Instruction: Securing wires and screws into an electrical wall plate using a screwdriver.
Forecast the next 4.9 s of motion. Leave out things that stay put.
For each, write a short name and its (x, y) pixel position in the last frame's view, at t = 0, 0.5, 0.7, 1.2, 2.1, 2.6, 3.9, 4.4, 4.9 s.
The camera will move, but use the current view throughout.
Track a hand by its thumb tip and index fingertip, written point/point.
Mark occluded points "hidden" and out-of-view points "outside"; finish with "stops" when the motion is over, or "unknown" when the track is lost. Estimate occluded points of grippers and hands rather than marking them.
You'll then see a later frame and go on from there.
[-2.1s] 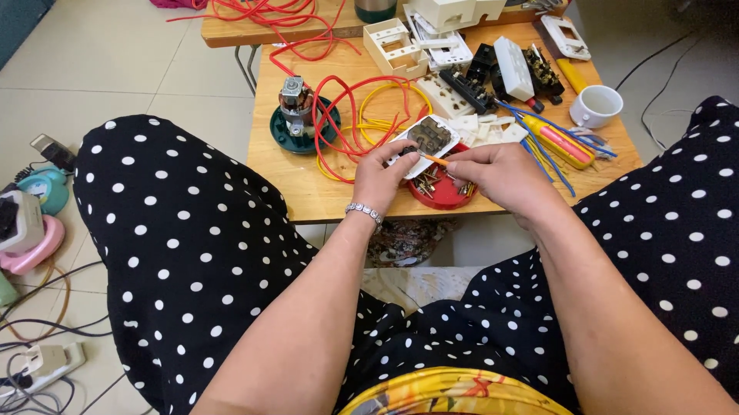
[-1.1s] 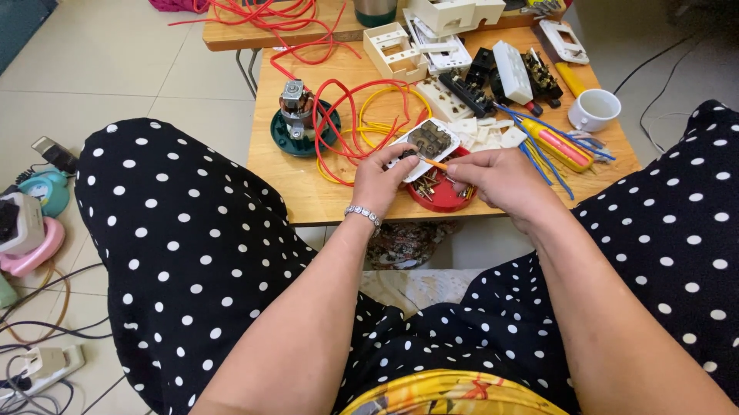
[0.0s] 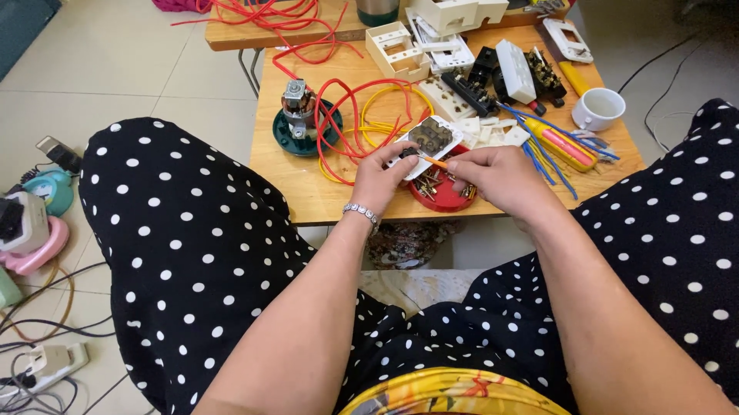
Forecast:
white electrical wall plate with dark socket block: (425, 144) (428, 143) (428, 143) (428, 141) (425, 140) (427, 139) (429, 127) (434, 133) (429, 137)
thin orange screwdriver: (441, 165) (442, 162) (442, 163) (438, 162) (437, 159) (440, 159) (479, 126) stops
left hand: (416, 159)/(414, 144) (415, 157)/(414, 142) (415, 158)/(414, 142) (414, 158)/(413, 142) (415, 156)/(412, 141) (417, 157)/(415, 142) (425, 143)/(417, 130) (430, 152)/(413, 101) (428, 160)/(409, 111)
right hand: (456, 169)/(450, 165) (453, 171)/(449, 166) (454, 172)/(450, 165) (452, 173)/(449, 169) (448, 172)/(447, 164) (453, 174)/(446, 163) (473, 133)/(474, 140) (474, 122)/(476, 132) (467, 128)/(472, 129)

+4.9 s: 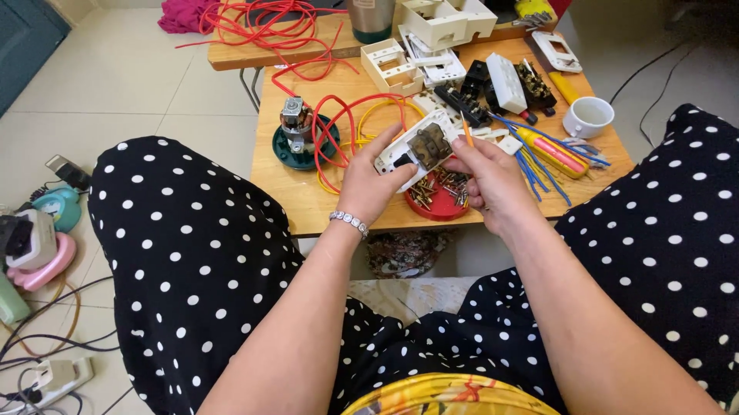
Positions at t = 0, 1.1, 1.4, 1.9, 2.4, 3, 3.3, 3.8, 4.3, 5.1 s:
white electrical wall plate with dark socket block: (420, 149) (413, 158) (399, 152) (382, 152) (379, 151) (392, 151) (396, 155) (399, 151) (397, 142) (396, 140)
thin orange screwdriver: (468, 135) (462, 144) (457, 142) (490, 154) (476, 162) (458, 146) (437, 150) (432, 154) (430, 155) (439, 177)
round red dish of screws: (436, 189) (436, 189) (436, 189) (436, 189) (432, 179) stops
left hand: (420, 171)/(401, 125) (419, 173)/(397, 138) (402, 151)/(384, 144) (382, 140)/(367, 143) (382, 141)/(362, 142) (400, 156)/(377, 143) (401, 161)/(385, 138) (406, 167)/(394, 132) (405, 162)/(392, 129) (408, 156)/(392, 127)
right hand: (456, 140)/(462, 140) (450, 158)/(452, 144) (441, 158)/(450, 144) (484, 170)/(486, 166) (471, 186)/(470, 183) (460, 162)/(462, 152) (451, 163)/(444, 151) (451, 166)/(441, 158) (444, 164)/(436, 156) (441, 165)/(432, 161)

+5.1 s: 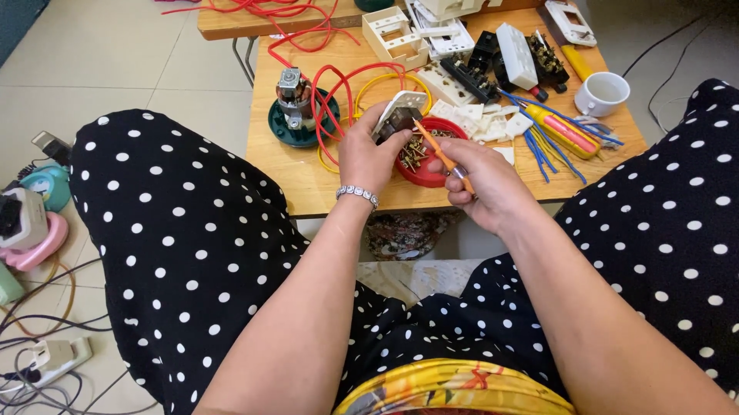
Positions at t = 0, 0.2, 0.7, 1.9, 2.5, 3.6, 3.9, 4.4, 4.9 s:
white electrical wall plate with dark socket block: (397, 118) (400, 117) (412, 124) (418, 130) (416, 129) (419, 134) (419, 133) (427, 139) (428, 141)
thin orange screwdriver: (442, 157) (444, 155) (440, 147) (445, 154) (449, 159) (451, 157) (453, 161) (454, 160) (461, 158)
left hand: (409, 135)/(393, 103) (411, 137)/(397, 105) (417, 145)/(408, 115) (419, 154)/(412, 126) (419, 155)/(414, 121) (419, 158)/(415, 127) (418, 159)/(415, 127) (416, 162)/(422, 132) (417, 162)/(425, 134)
right hand: (445, 144)/(435, 140) (444, 143)/(433, 143) (453, 156)/(444, 149) (455, 165)/(451, 158) (461, 164)/(450, 162) (457, 174)/(461, 162) (457, 180)/(462, 162) (469, 175)/(469, 164) (474, 172)/(468, 162)

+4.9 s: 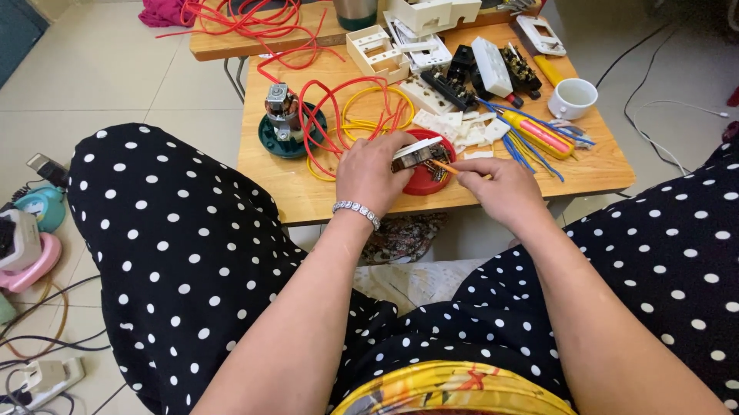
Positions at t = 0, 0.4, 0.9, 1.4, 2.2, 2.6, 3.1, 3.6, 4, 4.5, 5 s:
white electrical wall plate with dark socket block: (417, 152) (415, 151) (393, 136) (395, 137) (394, 135) (401, 138) (402, 137) (401, 136) (404, 136) (408, 136) (411, 137)
thin orange screwdriver: (449, 168) (449, 168) (446, 175) (443, 183) (445, 147) (429, 156) (431, 162) (437, 171) (441, 173) (441, 171) (434, 161)
left hand: (407, 173)/(413, 146) (406, 172)/(412, 143) (390, 159)/(387, 130) (394, 159)/(390, 129) (400, 158)/(388, 127) (407, 164)/(399, 130) (407, 162)/(398, 130) (406, 159)/(395, 128) (406, 158)/(398, 127) (405, 160)/(405, 129) (406, 160)/(405, 128)
right hand: (463, 181)/(457, 171) (463, 181)/(457, 172) (459, 184)/(457, 176) (457, 186)/(450, 182) (457, 164)/(455, 152) (445, 167)/(439, 158) (445, 167)/(439, 161) (442, 165)/(436, 164) (443, 165)/(437, 166) (447, 163)/(442, 170) (438, 175)/(441, 163)

